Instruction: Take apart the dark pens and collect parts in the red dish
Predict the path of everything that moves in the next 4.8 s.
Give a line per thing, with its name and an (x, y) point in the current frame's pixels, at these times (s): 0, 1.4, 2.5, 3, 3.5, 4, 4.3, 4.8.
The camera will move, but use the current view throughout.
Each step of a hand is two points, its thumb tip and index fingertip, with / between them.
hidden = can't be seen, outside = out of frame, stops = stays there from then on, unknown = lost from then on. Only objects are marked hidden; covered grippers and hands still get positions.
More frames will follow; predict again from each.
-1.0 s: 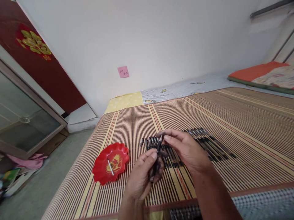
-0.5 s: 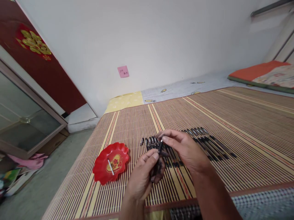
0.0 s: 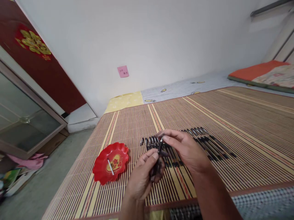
black pen: (157, 159) (158, 158) (109, 153) (103, 158) (113, 154) (143, 155) (152, 154) (152, 151)
clear and black pen cap: (142, 142) (142, 142) (142, 142) (141, 152) (139, 162) (171, 131) (170, 130) (158, 141)
left hand: (159, 152)/(161, 157) (161, 152)/(162, 157) (111, 147)/(112, 147) (104, 149)/(110, 146) (114, 147)/(116, 145) (145, 150)/(148, 149) (155, 155)/(158, 154) (154, 155)/(157, 155)
right hand: (162, 136)/(158, 136) (163, 133)/(159, 137) (151, 142)/(146, 141) (141, 148)/(140, 150) (144, 164)/(138, 161) (171, 132)/(171, 128) (171, 131)/(171, 120) (161, 139)/(157, 131)

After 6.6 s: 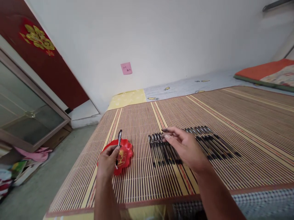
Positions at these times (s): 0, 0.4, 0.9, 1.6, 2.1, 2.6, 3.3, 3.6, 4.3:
black pen: (118, 149) (119, 152) (122, 155) (122, 157) stops
clear and black pen cap: (120, 136) (121, 146) (124, 149) stops
black pen: (153, 156) (153, 156) (153, 156) (153, 156) (153, 156) (146, 153) (150, 152) (149, 151) (145, 150)
left hand: (123, 146)/(121, 147) (120, 153)/(120, 156) (121, 155)/(120, 154) (140, 148)/(139, 147) (152, 154)/(148, 149) (146, 155)/(143, 149) (153, 153)/(149, 150) (150, 153)/(146, 150) (147, 150)/(147, 152)
right hand: (165, 135)/(161, 130) (161, 138)/(157, 136) (160, 139)/(157, 137) (165, 135)/(163, 133) (172, 131)/(169, 129) stops

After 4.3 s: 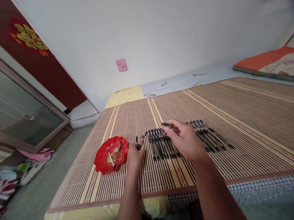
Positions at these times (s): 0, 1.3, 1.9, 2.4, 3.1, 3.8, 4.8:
black pen: (137, 147) (151, 149) (151, 149) (153, 152) (148, 155) stops
left hand: (142, 147)/(142, 149) (154, 141)/(159, 149) (157, 146)/(164, 143) (162, 149)/(163, 151) (154, 144)/(159, 150) (155, 144)/(159, 147) (156, 145)/(159, 148)
right hand: (164, 127)/(161, 126) (183, 116)/(181, 116) (188, 113)/(186, 115) (181, 116)/(178, 117) (163, 127)/(158, 130) (160, 130)/(154, 129) (161, 129)/(155, 128)

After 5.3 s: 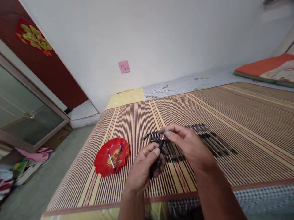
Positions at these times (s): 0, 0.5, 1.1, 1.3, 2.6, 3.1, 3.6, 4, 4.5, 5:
black pen: (156, 158) (157, 158) (157, 158) (157, 157) (157, 158) (157, 157) (113, 150) (100, 155) (104, 153) (144, 150)
clear and black pen cap: (145, 137) (145, 137) (145, 137) (145, 137) (145, 137) (145, 137) (145, 137) (144, 138) (139, 144) (173, 128)
left hand: (160, 148)/(163, 150) (161, 148)/(163, 153) (162, 148)/(162, 152) (161, 148)/(163, 152) (162, 148)/(162, 154) (163, 148)/(164, 154) (113, 141)/(116, 142) (99, 144)/(103, 145) (104, 142)/(109, 142) (148, 144)/(151, 144)
right hand: (164, 132)/(162, 135) (163, 135)/(160, 135) (163, 135)/(161, 135) (166, 130)/(161, 133) (163, 135)/(160, 137) (161, 135)/(162, 138) (157, 135)/(153, 134) (147, 135)/(145, 138) (141, 145)/(140, 145) (173, 129)/(173, 126)

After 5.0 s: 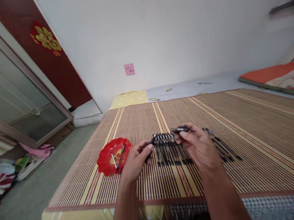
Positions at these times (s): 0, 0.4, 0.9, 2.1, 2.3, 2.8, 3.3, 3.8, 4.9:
black pen: (149, 150) (155, 150) (163, 149) (162, 151) (162, 151) (160, 150) (160, 151) (159, 148) (162, 151)
clear and black pen cap: (179, 130) (179, 132) (176, 139) (169, 138) (169, 138) (166, 135) (167, 136) (165, 135) (167, 136)
left hand: (154, 144)/(156, 145) (164, 148)/(167, 150) (167, 154)/(169, 147) (164, 150)/(162, 145) (165, 149)/(160, 143) (163, 148)/(159, 140) (163, 148)/(160, 137) (163, 148)/(154, 132) (165, 148)/(162, 135)
right hand: (179, 131)/(179, 128) (178, 134)/(177, 132) (177, 137)/(174, 137) (170, 135)/(168, 143) (170, 134)/(166, 141) (161, 141)/(163, 144) (166, 135)/(161, 139) (163, 134)/(160, 140) (166, 135)/(165, 142)

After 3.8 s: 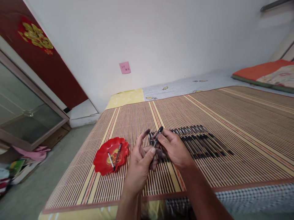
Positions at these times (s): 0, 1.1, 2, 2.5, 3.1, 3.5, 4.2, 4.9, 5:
black pen: (153, 146) (156, 149) (110, 151) (110, 152) (113, 157) stops
clear and black pen cap: (158, 134) (160, 134) (113, 144) (114, 145) (116, 148) stops
black pen: hidden hidden (153, 151) (153, 151) (153, 151) (153, 151) (154, 150) (144, 152) (145, 151)
left hand: (156, 146)/(148, 131) (158, 146)/(157, 134) (111, 151)/(112, 152) (113, 144)/(113, 143) (152, 151)/(148, 146) (150, 152)/(146, 143) (152, 152)/(146, 144) (142, 157)/(140, 156) (142, 157)/(140, 156)
right hand: (156, 133)/(154, 139) (159, 133)/(158, 140) (157, 138)/(157, 140) (163, 134)/(163, 137) (167, 132)/(166, 135) (169, 131)/(168, 133) (168, 131)/(168, 134) stops

